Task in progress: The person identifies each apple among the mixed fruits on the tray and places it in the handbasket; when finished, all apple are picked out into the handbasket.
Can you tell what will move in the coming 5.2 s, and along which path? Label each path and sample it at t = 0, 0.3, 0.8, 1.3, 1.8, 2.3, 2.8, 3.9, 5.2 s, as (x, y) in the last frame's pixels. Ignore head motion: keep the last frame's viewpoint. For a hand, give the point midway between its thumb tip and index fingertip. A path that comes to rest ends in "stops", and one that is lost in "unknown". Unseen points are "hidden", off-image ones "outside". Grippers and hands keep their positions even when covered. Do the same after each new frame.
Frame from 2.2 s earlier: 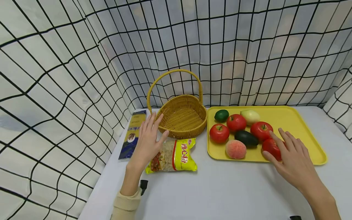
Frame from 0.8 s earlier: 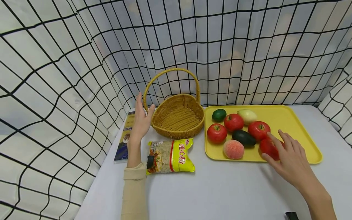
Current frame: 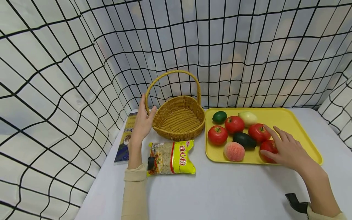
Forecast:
red apple: (268, 151) (268, 151) (270, 151) (271, 150) (283, 140) (283, 129) (270, 115) (175, 111) (163, 120)
right hand: (254, 139) (257, 142) (259, 146) (260, 147) (273, 135) (271, 125) (257, 113) (165, 112) (154, 118)

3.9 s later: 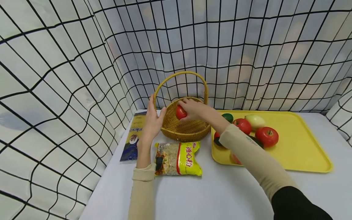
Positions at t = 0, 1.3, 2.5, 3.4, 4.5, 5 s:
red apple: (182, 112) (169, 121) (174, 122) stops
right hand: (172, 113) (160, 119) (186, 122) (238, 127) (257, 123) (251, 128)

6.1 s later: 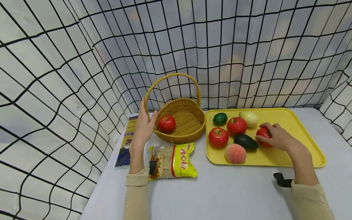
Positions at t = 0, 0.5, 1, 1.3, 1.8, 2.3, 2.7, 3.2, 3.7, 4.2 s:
red apple: (266, 136) (274, 123) (282, 118) (280, 118) (265, 118) (219, 105) (182, 112) (178, 111) (182, 113) (183, 112)
right hand: (250, 132) (257, 120) (265, 115) (263, 117) (248, 116) (203, 104) (168, 110) (165, 109) (170, 109) (172, 109)

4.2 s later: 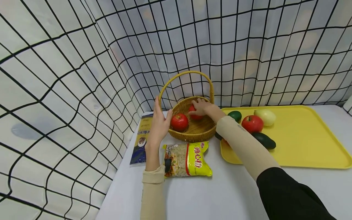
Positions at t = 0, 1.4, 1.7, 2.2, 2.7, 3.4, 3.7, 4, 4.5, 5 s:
red apple: (233, 136) (233, 136) (233, 136) (233, 136) (233, 136) (230, 135) (231, 135) (230, 130) (243, 115) (257, 99)
right hand: (184, 108) (232, 103) (242, 102) (223, 113) (214, 129) (216, 136) (216, 137) (214, 131) (228, 114) (242, 97)

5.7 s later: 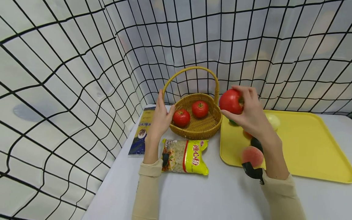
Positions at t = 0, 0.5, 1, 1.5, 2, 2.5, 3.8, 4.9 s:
red apple: (232, 103) (183, 98) (181, 106) (183, 109) stops
red apple: (250, 130) (250, 130) (250, 130) (250, 130) (250, 130) (250, 130) (250, 130) (257, 129)
right hand: (218, 101) (173, 97) (172, 104) (174, 105) (173, 104) (185, 103) (288, 107) (237, 120)

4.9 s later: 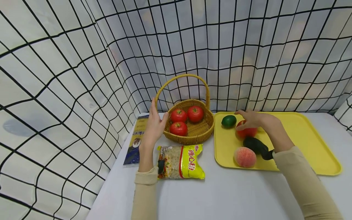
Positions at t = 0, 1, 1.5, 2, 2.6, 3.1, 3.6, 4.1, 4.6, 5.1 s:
red apple: (246, 130) (246, 130) (246, 130) (246, 130) (255, 118) (304, 117) (297, 114) (259, 109) (240, 102) (192, 100)
right hand: (227, 122) (230, 131) (230, 131) (229, 131) (237, 118) (288, 112) (275, 114) (248, 111) (228, 103) (180, 101)

